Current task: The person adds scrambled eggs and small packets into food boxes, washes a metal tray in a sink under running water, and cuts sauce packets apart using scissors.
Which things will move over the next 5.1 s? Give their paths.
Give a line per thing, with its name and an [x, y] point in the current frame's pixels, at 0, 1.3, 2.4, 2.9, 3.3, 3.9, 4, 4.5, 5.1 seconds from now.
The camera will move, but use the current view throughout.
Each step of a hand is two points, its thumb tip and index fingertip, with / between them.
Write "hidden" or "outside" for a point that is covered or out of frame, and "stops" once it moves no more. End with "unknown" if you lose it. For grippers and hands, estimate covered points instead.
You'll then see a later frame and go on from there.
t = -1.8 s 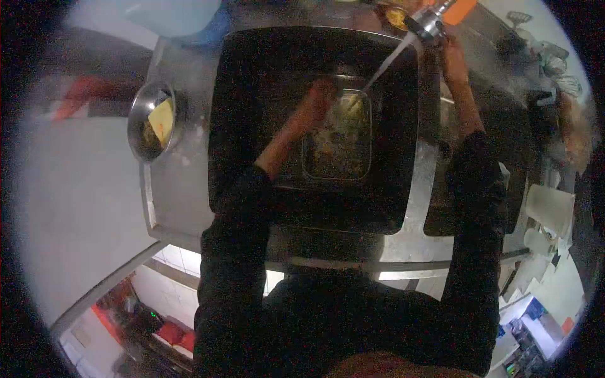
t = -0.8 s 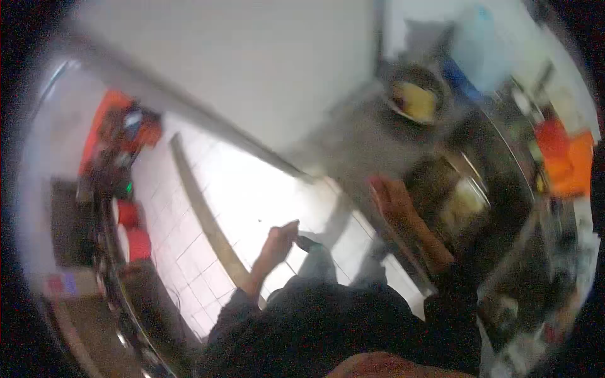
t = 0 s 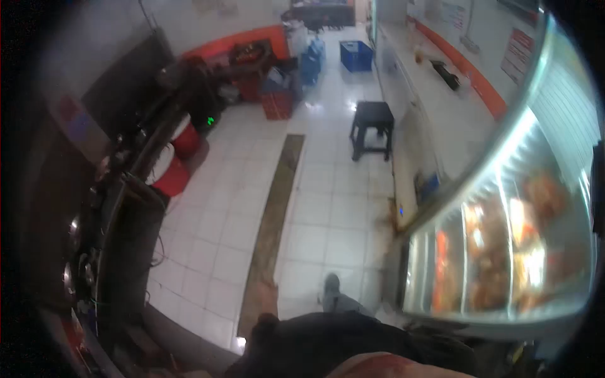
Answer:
left hand: [275, 289]/[267, 286] [253, 119]/[252, 113] [304, 39]/[304, 41] [318, 27]/[318, 28] [315, 38]/[314, 39] [317, 29]/[317, 30] [323, 25]/[322, 26] [331, 23]/[331, 24] [348, 16]/[348, 16]
right hand: [396, 300]/[399, 306] [330, 97]/[332, 98] [337, 38]/[337, 39] [351, 43]/[353, 45] [352, 39]/[353, 40] [341, 26]/[342, 29] [343, 26]/[343, 29] [356, 21]/[356, 22] [369, 9]/[369, 10]

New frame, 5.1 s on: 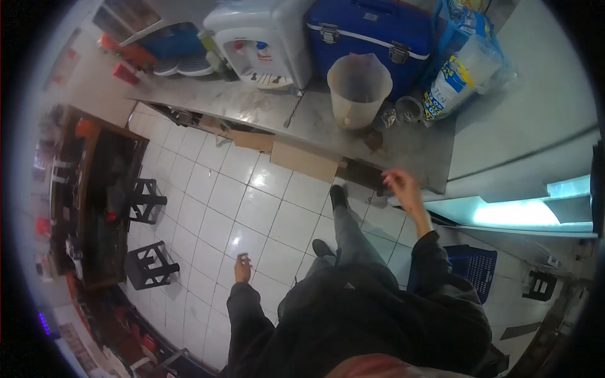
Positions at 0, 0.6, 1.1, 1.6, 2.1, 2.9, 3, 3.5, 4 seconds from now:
strip of brown sauce packets: hidden [348, 104] [353, 108] [355, 110] [342, 70] [363, 41] [358, 49] [351, 88] [347, 87]
left hand: [245, 257]/[245, 254] [268, 246]/[268, 245] [266, 228]/[267, 226] [268, 234]/[270, 233] [261, 129]/[264, 126] [337, 49]/[344, 45] [333, 48]/[343, 43] [331, 85]/[337, 76] [336, 91]/[339, 81]
right hand: [389, 177]/[385, 176] [364, 106]/[356, 106] [360, 116]/[354, 115] [352, 119]/[352, 112] [349, 61]/[352, 61] [379, 13]/[375, 15] [369, 35]/[367, 37] [367, 94]/[367, 95] [366, 101]/[365, 102]

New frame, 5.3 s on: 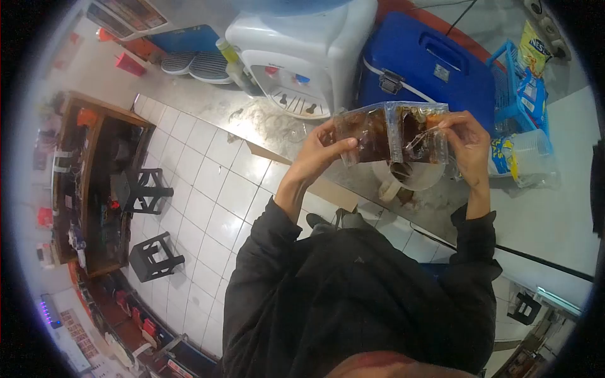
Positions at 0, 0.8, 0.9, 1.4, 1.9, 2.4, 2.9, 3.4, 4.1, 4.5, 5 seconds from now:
strip of brown sauce packets: [389, 134] [405, 133] [400, 133] [368, 134] [373, 133] [445, 146] [429, 155] [428, 150] [256, 228] [164, 263] [121, 268]
left hand: [354, 139]/[353, 120] [411, 108]/[402, 106] [410, 107]/[401, 105] [355, 100]/[356, 97] [362, 103]/[361, 95] [435, 145]/[430, 120] [433, 133]/[425, 140] [432, 171]/[429, 165] [265, 257]/[269, 235] [181, 283]/[182, 265] [130, 271]/[131, 265]
right hand: [441, 131]/[442, 125] [420, 155]/[419, 146] [411, 166]/[409, 154] [394, 176]/[395, 174] [409, 163]/[406, 159] [464, 144]/[465, 137] [450, 135]/[452, 132] [451, 123]/[446, 114] [247, 223]/[236, 215] [149, 245]/[143, 243] [110, 266]/[113, 264]

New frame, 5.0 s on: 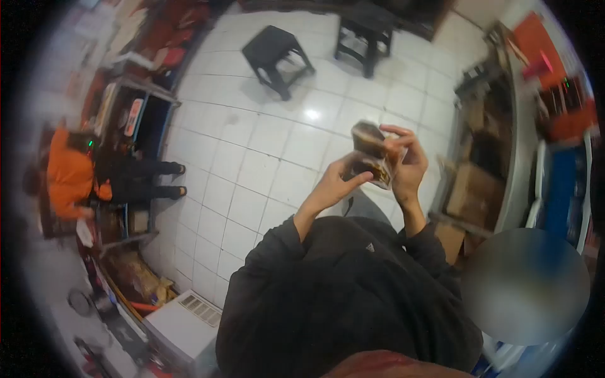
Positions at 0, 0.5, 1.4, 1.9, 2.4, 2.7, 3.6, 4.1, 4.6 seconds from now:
strip of brown sauce packets: [372, 154] [245, 101] [214, 20] outside outside outside outside outside outside
left hand: [369, 178]/[369, 163] [233, 96]/[243, 93] [156, 43]/[163, 45] [158, 20]/[162, 21] outside outside outside outside outside
right hand: [389, 145]/[389, 142] [242, 79]/[239, 93] [213, 19]/[213, 22] [206, 14]/[209, 16] outside outside outside outside outside

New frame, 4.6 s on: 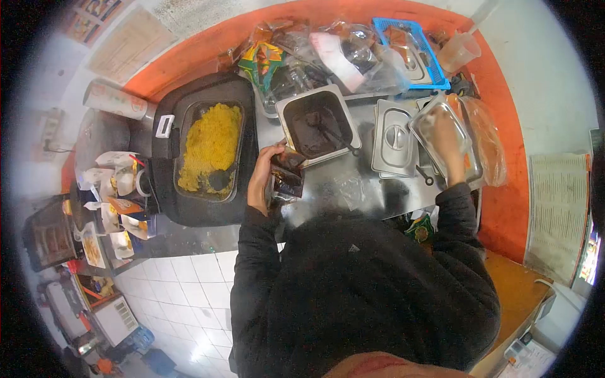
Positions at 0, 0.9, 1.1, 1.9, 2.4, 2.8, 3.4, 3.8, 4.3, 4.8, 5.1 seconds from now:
strip of brown sauce packets: [286, 174] [300, 183] [276, 197] [266, 180] [290, 185] [287, 193] [287, 204] [287, 208] [287, 210] [276, 225] [268, 235]
black-handled scissors: hidden hidden hidden [326, 64] [326, 140] [334, 215] [308, 208] [308, 207] [307, 206] [305, 207] [313, 193]
square steel pan of dark sauce: [318, 125] [346, 128] [348, 128] [347, 128] [347, 128] [347, 128] [347, 128] [347, 128] [347, 128] [347, 128] hidden
large steel pan lid: [441, 135] [344, 123] [346, 124] [337, 127] stops
left hand: [279, 146]/[283, 154] [292, 177]/[293, 177] [272, 208]/[271, 205] [257, 192]/[258, 181] [298, 222]/[292, 215] [293, 234]/[286, 229] [288, 246]/[288, 243] [290, 246]/[290, 241] [294, 243]/[285, 240] [272, 249]/[281, 250] [251, 250]/[263, 245]
right hand: [432, 127]/[433, 114] [341, 122]/[339, 103] [342, 117]/[343, 103] [337, 66]/[336, 54] [335, 177]/[330, 166] [340, 233]/[337, 226] [312, 229]/[314, 223] [308, 229]/[312, 222] [305, 232]/[310, 225] [299, 231]/[303, 221] [297, 232]/[300, 210]

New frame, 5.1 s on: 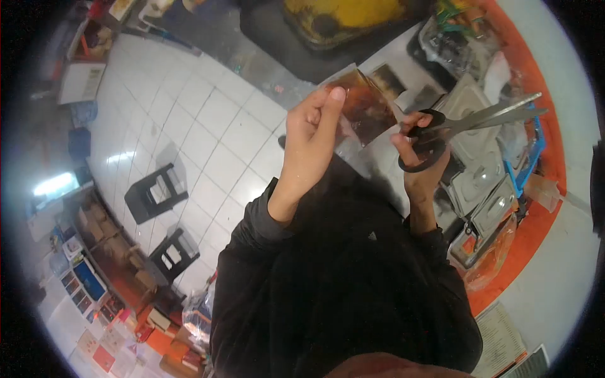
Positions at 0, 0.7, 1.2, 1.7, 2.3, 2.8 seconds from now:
strip of brown sauce packets: [367, 104] [467, 170] [472, 217] [363, 278] [157, 341] [389, 148]
black-handled scissors: [452, 129] [540, 184] [549, 229] [525, 207] [510, 182] [508, 216]
left hand: [341, 93]/[350, 105] [491, 139]/[482, 108] [489, 192]/[483, 183] unknown
right hand: [390, 135]/[416, 124] [499, 187]/[506, 172] [507, 229]/[515, 214] [463, 215]/[480, 199] [449, 190]/[468, 169] [417, 225]/[454, 211]

